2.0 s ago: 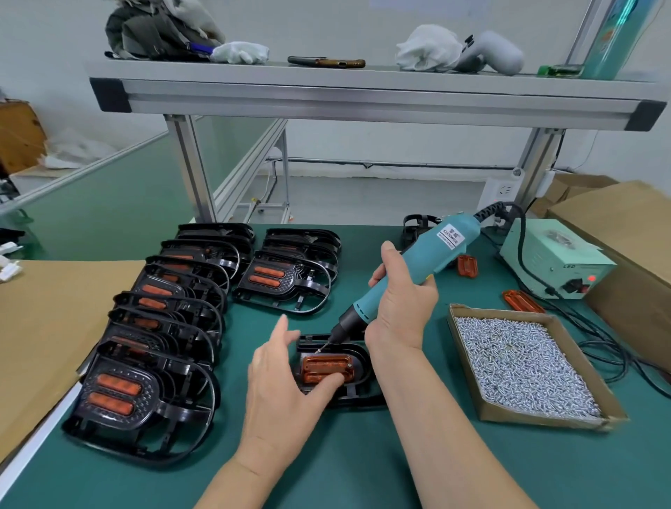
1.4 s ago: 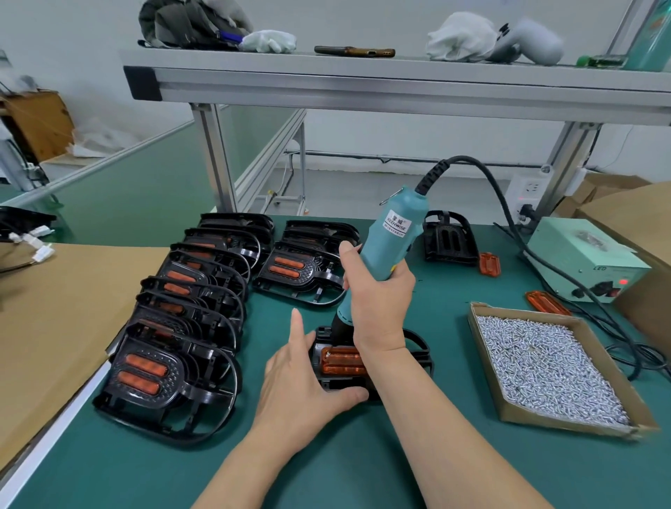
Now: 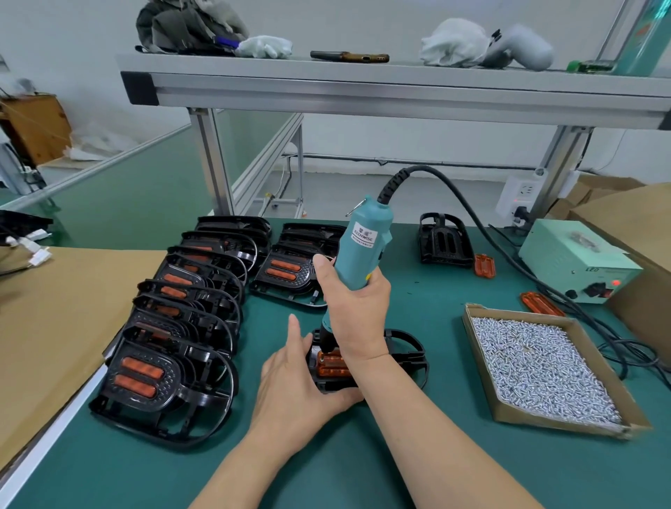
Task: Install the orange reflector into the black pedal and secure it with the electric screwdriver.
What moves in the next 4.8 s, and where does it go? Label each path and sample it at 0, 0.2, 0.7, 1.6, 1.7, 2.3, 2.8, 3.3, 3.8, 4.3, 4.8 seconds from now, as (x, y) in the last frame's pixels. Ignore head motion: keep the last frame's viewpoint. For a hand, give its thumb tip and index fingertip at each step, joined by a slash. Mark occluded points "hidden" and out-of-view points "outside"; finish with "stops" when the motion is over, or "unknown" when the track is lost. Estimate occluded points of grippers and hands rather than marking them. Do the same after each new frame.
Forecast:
teal electric screwdriver: (354, 264) (356, 266) (443, 253) (490, 313) (495, 313) (490, 321) stops
black pedal with orange reflector: (363, 364) (363, 364) (364, 363) (371, 362) (370, 362) (346, 320) (342, 350) (326, 287) (307, 284) stops
left hand: (366, 387)/(295, 309) (364, 386)/(294, 307) (358, 389)/(295, 309) (359, 403)/(357, 359) (360, 400)/(358, 372) (332, 318)/(330, 309) (317, 305)/(320, 319) (306, 337)/(302, 294) (331, 335)/(329, 299) (330, 329)/(322, 290) (329, 329)/(318, 288)
right hand: (317, 257)/(332, 274) (319, 257)/(331, 274) (430, 217)/(431, 234) (488, 292)/(516, 295) (496, 296)/(528, 296) (500, 290)/(529, 279) (372, 305)/(367, 296) (373, 275)/(364, 275) (357, 274)/(353, 270) (441, 261)/(444, 244) (451, 263)/(447, 251)

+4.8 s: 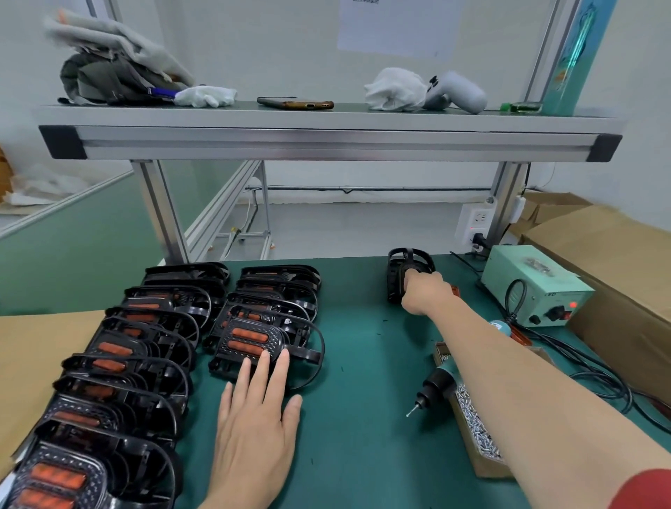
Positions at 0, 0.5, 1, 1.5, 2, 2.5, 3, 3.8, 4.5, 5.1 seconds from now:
black pedal: (411, 271) (410, 291) (408, 283) (300, 339) (289, 354) (325, 427) (334, 437) (339, 444) (339, 451) (339, 451)
orange reflector: (454, 293) (454, 293) (454, 293) (454, 293) (454, 293) (450, 295) (447, 297) (381, 291) (327, 379) (325, 385)
left hand: (292, 392)/(277, 346) (292, 389)/(269, 346) (294, 400)/(278, 351) (274, 335)/(318, 341) (304, 352)/(315, 354) (339, 484)/(325, 394) (329, 483)/(318, 376) (322, 446)/(304, 369) (305, 390)/(305, 344) (305, 397)/(305, 355)
right hand: (418, 298)/(412, 285) (424, 312)/(413, 302) (428, 302)/(416, 287) (333, 404)/(312, 376) (338, 414)/(317, 372) (452, 294)/(451, 293) (460, 299)/(458, 309) (395, 300)/(393, 292) (342, 371)/(344, 364) (342, 373)/(339, 367)

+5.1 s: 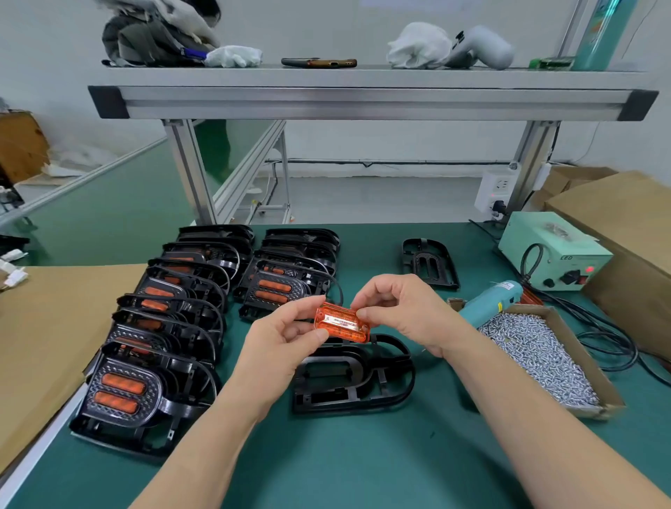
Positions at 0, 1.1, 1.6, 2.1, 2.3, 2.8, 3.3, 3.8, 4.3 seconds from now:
orange reflector: (343, 322) (328, 360) (335, 370) (334, 371) (335, 372) (341, 373) stops
left hand: (325, 334)/(326, 298) (330, 375)/(331, 343) (340, 372)/(340, 367) (325, 368)/(333, 366) (320, 366)/(330, 366) (342, 332)/(352, 333) (370, 344)/(394, 329) (357, 336)/(366, 334) (350, 337)/(361, 330)
right hand: (358, 317)/(355, 310) (440, 274)/(444, 283) (500, 324)/(498, 331) (488, 344)/(485, 344) (492, 341)/(487, 344) (493, 321)/(490, 327) (370, 329)/(363, 330) (467, 293)/(486, 287) (462, 291)/(474, 305)

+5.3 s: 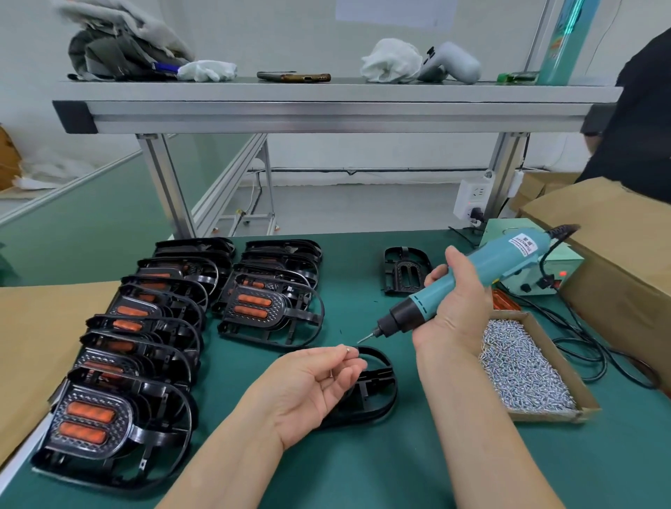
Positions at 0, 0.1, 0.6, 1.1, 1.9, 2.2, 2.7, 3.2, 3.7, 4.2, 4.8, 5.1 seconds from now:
teal electric screwdriver: (461, 278) (463, 277) (464, 278) (466, 275) (388, 282) (389, 281) (389, 284) (376, 282) (389, 285) (459, 295) (438, 288) (426, 285)
left hand: (349, 353)/(358, 359) (351, 354)/(359, 358) (356, 358)/(363, 359) (357, 358)/(351, 329) (319, 379)/(320, 375) (318, 378)/(319, 376) (317, 381)/(319, 380) (318, 387)/(320, 389) (317, 384)/(319, 386) (287, 382)/(305, 357) (319, 360)/(318, 365) (324, 376)/(328, 368)
right hand: (441, 249)/(455, 255) (438, 250)/(454, 256) (434, 251)/(451, 258) (439, 248)/(456, 252) (355, 272)/(366, 279) (355, 271)/(365, 278) (356, 274)/(367, 281) (344, 278)/(357, 291) (354, 271)/(362, 278) (453, 261)/(450, 272) (431, 254)/(428, 265) (418, 252)/(415, 265)

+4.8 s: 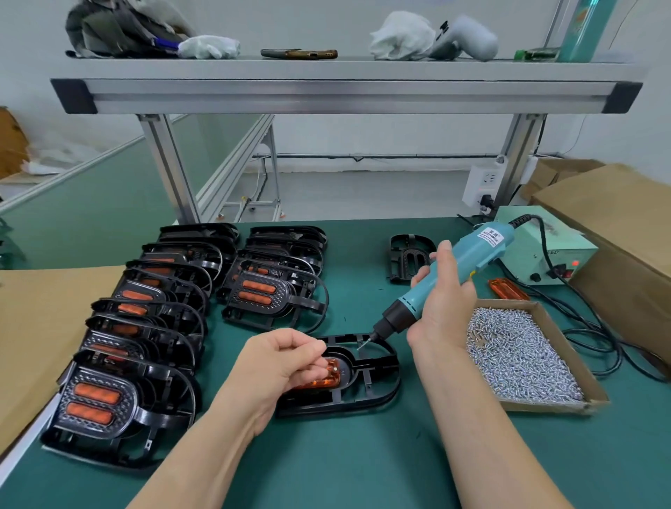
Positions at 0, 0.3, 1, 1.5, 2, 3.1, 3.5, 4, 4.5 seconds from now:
teal electric screwdriver: (446, 276) (433, 273) (424, 274) (423, 280) (378, 259) (316, 265) (317, 266) (321, 268) (453, 254)
small silver screw: hidden (332, 354) (332, 353) (332, 346) (295, 356) hidden hidden hidden hidden
left hand: (322, 347)/(321, 352) (327, 363)/(332, 355) (324, 361)/(326, 353) (326, 354)/(328, 335) (321, 410)/(270, 316) (324, 403)/(267, 323) (324, 405)/(268, 323) (323, 407)/(267, 323) (321, 405)/(273, 328)
right hand: (439, 241)/(435, 253) (425, 238)/(422, 252) (413, 239)/(415, 254) (416, 247)/(418, 258) (353, 231)/(361, 245) (287, 256)/(301, 264) (287, 262)/(303, 271) (287, 261)/(299, 267) (452, 223)/(447, 237)

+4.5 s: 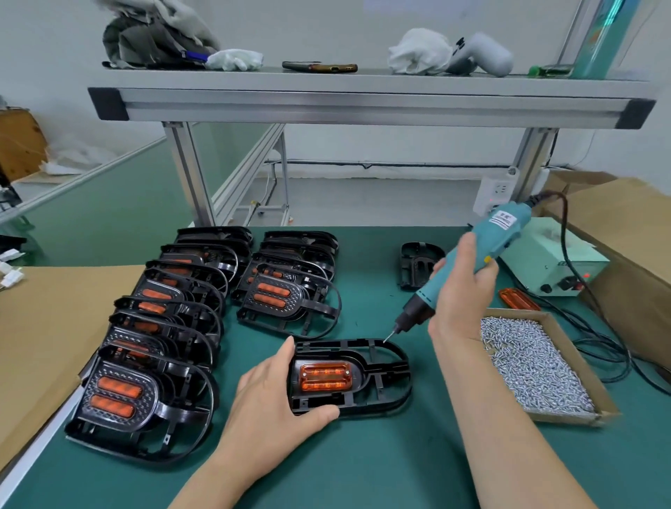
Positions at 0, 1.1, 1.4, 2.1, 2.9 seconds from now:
teal electric screwdriver: (468, 262) (520, 322) (525, 325) stops
black pedal: (348, 377) (350, 378) (348, 376) (335, 353) (279, 315)
orange reflector: (325, 376) (325, 376) (325, 376) (308, 363) (253, 314)
left hand: (334, 406)/(288, 330) (336, 425)/(317, 347) (330, 418)/(333, 380) (300, 376)/(282, 334) (295, 371)/(281, 333)
right hand: (467, 233)/(461, 246) (512, 311)/(528, 318) (485, 327)/(514, 297) (388, 350)/(371, 337) (330, 296)/(325, 295)

